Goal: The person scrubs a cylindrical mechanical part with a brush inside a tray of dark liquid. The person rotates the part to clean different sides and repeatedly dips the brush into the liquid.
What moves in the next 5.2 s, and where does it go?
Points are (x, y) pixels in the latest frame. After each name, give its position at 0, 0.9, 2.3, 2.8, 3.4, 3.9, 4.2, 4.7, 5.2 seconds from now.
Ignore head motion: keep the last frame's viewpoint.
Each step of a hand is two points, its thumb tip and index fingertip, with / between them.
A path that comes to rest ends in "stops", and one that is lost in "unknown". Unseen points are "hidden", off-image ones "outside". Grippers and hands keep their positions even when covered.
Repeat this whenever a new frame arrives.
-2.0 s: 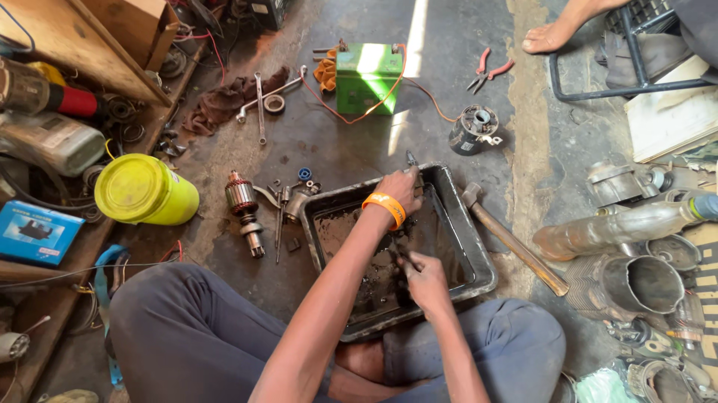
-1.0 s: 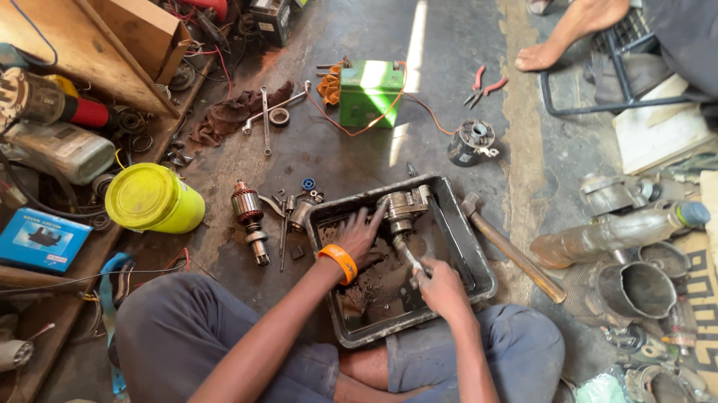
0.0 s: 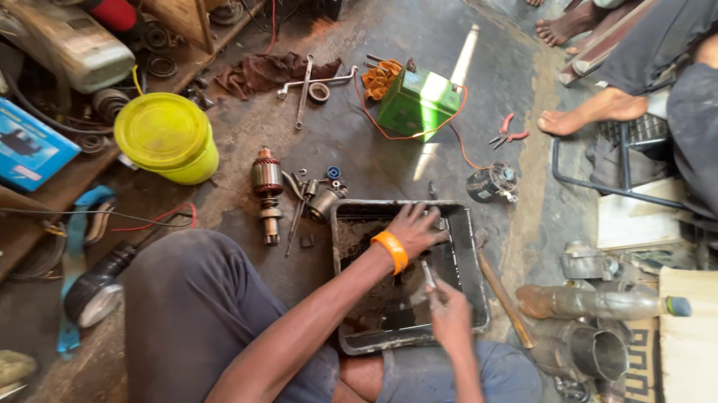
cylindrical metal starter housing: (435, 228) (434, 231) (393, 244) (393, 241) (399, 242) (412, 250) (414, 244) (417, 238) (409, 239)
small cleaning brush: (429, 278) (431, 283) (427, 259) (425, 265) (411, 264) (425, 291) (422, 287) (420, 286) (428, 282)
left hand: (425, 238)/(444, 231) (433, 239)/(442, 237) (387, 250)/(387, 223) (383, 248)/(379, 215) (389, 249)/(383, 215) (408, 250)/(389, 221) (410, 224)/(391, 201) (414, 253)/(394, 216) (407, 234)/(390, 211)
right hand: (431, 284)/(434, 272) (429, 289)/(425, 275) (429, 271)/(428, 259) (421, 270)/(417, 258) (421, 281)/(419, 268) (427, 298)/(425, 289) (430, 296)/(430, 286) (425, 294)/(424, 286) (432, 295)/(428, 287)

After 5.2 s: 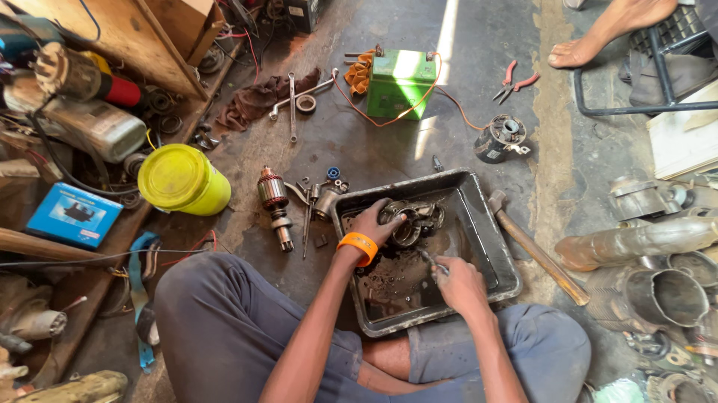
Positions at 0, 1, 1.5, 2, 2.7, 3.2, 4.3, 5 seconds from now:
cylindrical metal starter housing: (408, 222) (419, 227) (433, 220) (379, 230) (388, 231) (385, 214) (392, 215) (403, 222)
small cleaning brush: (432, 261) (428, 257) hidden hidden (430, 261) (419, 257) (415, 257) (416, 247)
left hand: (403, 218)/(386, 198) (412, 229)/(403, 202) (425, 220)/(409, 185) (419, 236)/(417, 231) (388, 225)/(368, 206) (392, 220)/(372, 199) (397, 223)/(381, 200) (397, 227)/(380, 203)
right hand: (436, 273)/(434, 266) (426, 275)/(422, 261) (417, 258)/(419, 251) (447, 240)/(451, 233) (442, 275)/(442, 265) (426, 263)/(432, 256) (415, 264)/(412, 257) (408, 250)/(407, 248)

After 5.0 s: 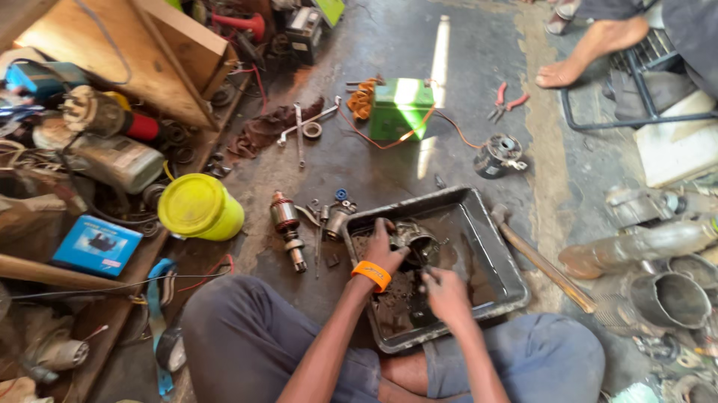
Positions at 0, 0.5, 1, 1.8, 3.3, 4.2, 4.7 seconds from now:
small cleaning brush: (425, 266) (419, 261) (424, 260) (416, 252) (436, 276) (437, 264) (430, 259)
left hand: (406, 248)/(389, 226) (404, 247)/(385, 223) (404, 248)/(378, 217) (406, 251)/(386, 218) (404, 244)/(381, 230) (405, 237)/(381, 242) (402, 232)/(378, 239)
right hand: (419, 270)/(417, 268) (427, 266)/(425, 259) (422, 268)/(421, 260) (422, 265)/(421, 256) (445, 286)/(441, 278) (437, 278)/(433, 268) (433, 269)/(431, 257)

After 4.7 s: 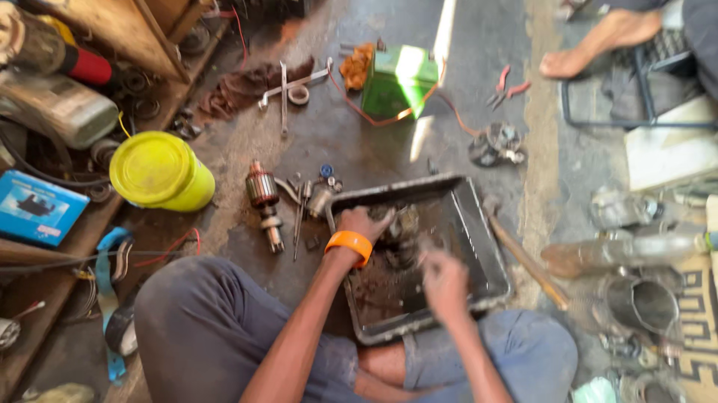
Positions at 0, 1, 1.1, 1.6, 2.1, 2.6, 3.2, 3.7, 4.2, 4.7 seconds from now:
cylindrical metal starter housing: (401, 228) (396, 227) (401, 225) (398, 226) (405, 231) (398, 222) (399, 234) (399, 244) stops
small cleaning brush: (424, 249) (418, 256) (434, 245) (420, 247) (436, 250) (449, 251) (417, 256) (421, 257) (440, 256) (442, 249)
left hand: (395, 216)/(367, 220) (393, 216)/(363, 222) (393, 219)/(366, 218) (402, 226)/(372, 222) (383, 244)/(398, 206) (402, 222)/(383, 203) (393, 214)/(385, 206) (385, 210)/(380, 211) (377, 213)/(371, 221) (372, 206)/(362, 209)
right hand: (427, 259)/(425, 246) (433, 259)/(429, 252) (438, 263)/(434, 257) (437, 271)/(432, 264) (438, 262)/(438, 246) (453, 266)/(452, 254) (428, 267)/(426, 254) (428, 263)/(429, 248) (439, 268)/(439, 259) (445, 267)/(442, 254)

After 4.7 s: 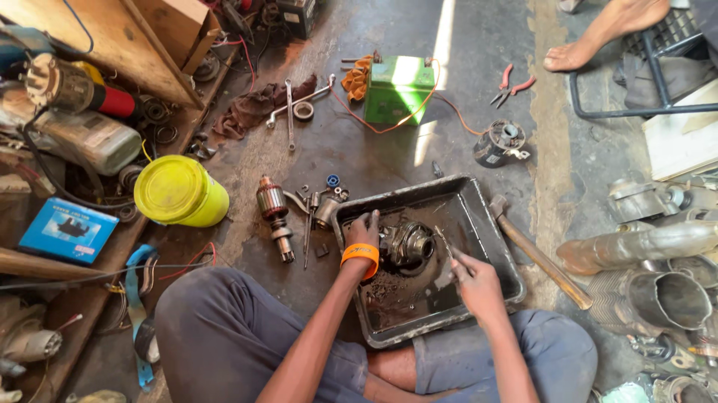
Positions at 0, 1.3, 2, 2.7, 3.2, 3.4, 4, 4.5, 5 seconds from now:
cylindrical metal starter housing: (406, 245) (404, 232) (407, 235) (406, 245) (416, 235) (419, 243) (416, 248) (419, 254) (423, 254)
small cleaning brush: (449, 249) (414, 254) (440, 268) (423, 262) (431, 238) (436, 246) (442, 244) (438, 252) (443, 258)
left hand: (379, 210)/(370, 213) (392, 218)/(376, 216) (398, 222)/(382, 215) (406, 237)/(386, 224) (419, 252)/(403, 240) (422, 258)/(408, 238) (412, 259)/(406, 225) (402, 268)/(407, 228) (399, 266)/(410, 232)
right hand: (452, 266)/(450, 254) (418, 257)/(416, 241) (443, 280)/(449, 271) (426, 270)/(428, 253) (432, 251)/(429, 248) (433, 249)/(427, 244) (448, 274)/(445, 267) (445, 270)/(443, 264) (453, 278)/(453, 274)

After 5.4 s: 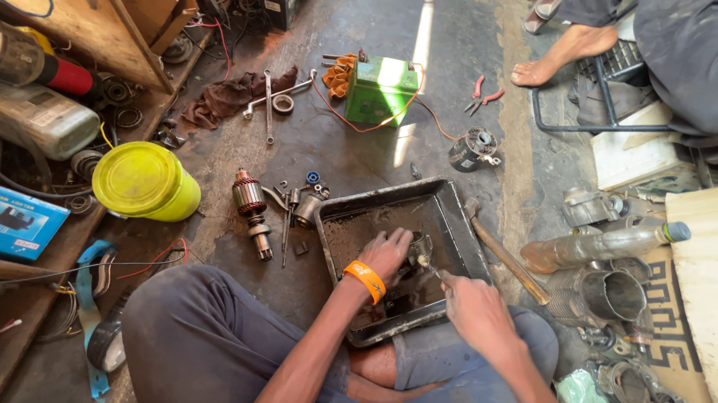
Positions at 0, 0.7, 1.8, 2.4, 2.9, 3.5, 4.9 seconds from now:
cylindrical metal starter housing: (415, 254) (411, 248) (391, 228) (402, 233) (390, 227) (395, 238) (398, 234)
small cleaning brush: (432, 269) (452, 255) (422, 249) (420, 261) (436, 272) (417, 248) (447, 260)
left hand: (394, 273)/(406, 237) (393, 258)/(386, 221) (392, 265)/(369, 219) (377, 260)/(384, 216) (383, 248)/(371, 214) (372, 257)/(378, 221) (402, 258)/(380, 213)
right hand: (452, 281)/(448, 275) (460, 272)/(456, 263) (430, 262)/(425, 251) (437, 273)/(435, 269) (444, 276)/(443, 268) (434, 260)/(435, 252) (457, 275)/(449, 265)

